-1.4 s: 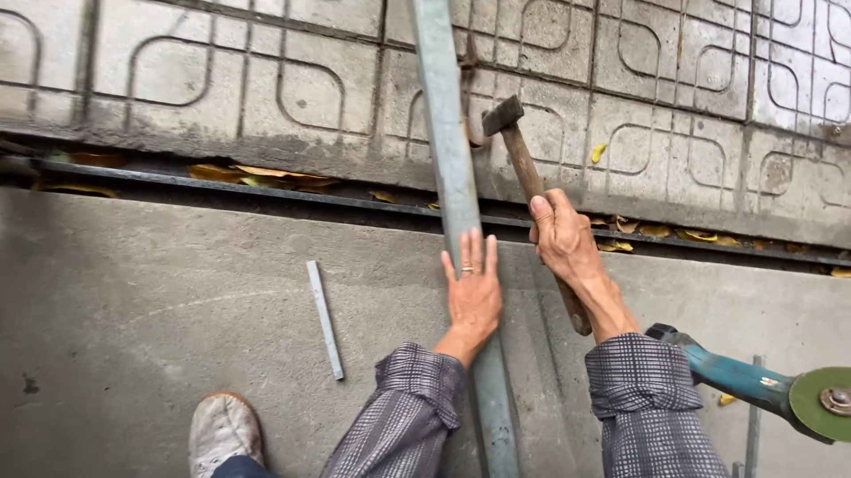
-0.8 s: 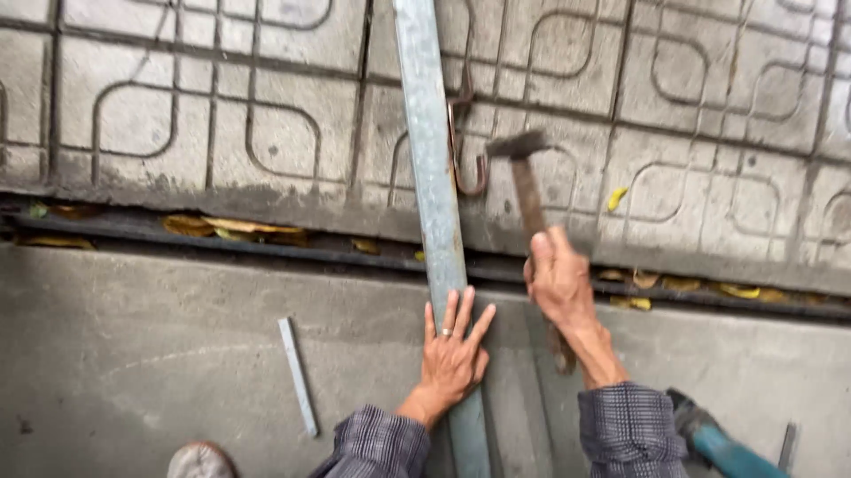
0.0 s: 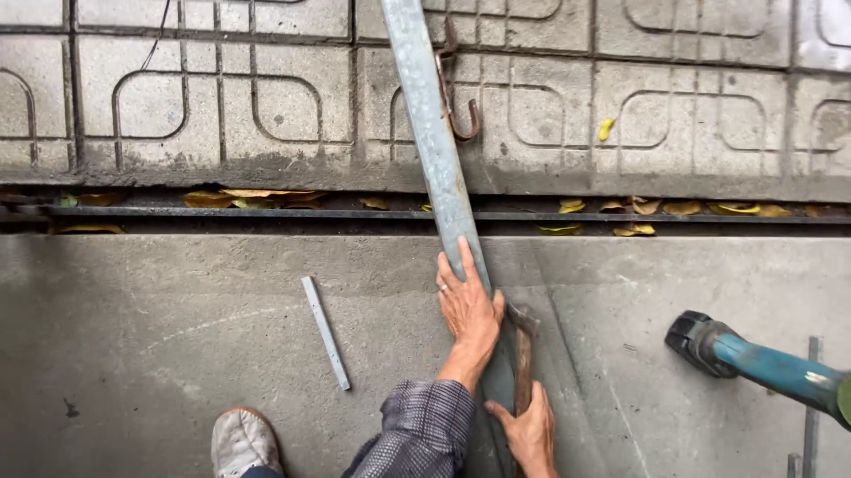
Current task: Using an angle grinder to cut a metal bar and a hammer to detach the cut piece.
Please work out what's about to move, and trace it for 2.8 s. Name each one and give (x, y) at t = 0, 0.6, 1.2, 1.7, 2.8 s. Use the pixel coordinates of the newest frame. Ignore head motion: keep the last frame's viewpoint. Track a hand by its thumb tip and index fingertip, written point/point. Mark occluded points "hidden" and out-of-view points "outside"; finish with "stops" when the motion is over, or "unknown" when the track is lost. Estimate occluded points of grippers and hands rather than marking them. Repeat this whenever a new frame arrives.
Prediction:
wooden-handled hammer: (523, 382) (537, 376) (467, 196) (466, 190) (523, 207)
long galvanized metal bar: (453, 216) (439, 222) (441, 221) (442, 217) (435, 214)
rusty metal hook bracket: (449, 88) (410, 95) (404, 96) (404, 96) (559, 105)
left hand: (501, 296)/(456, 242) (472, 295)/(428, 247) (478, 299)/(436, 252) (479, 304)/(437, 255) (475, 305)/(433, 253)
right hand: (489, 405)/(525, 387) (511, 387)/(530, 379) (459, 216)/(477, 201) (466, 224)/(480, 213) (509, 124)/(555, 131)

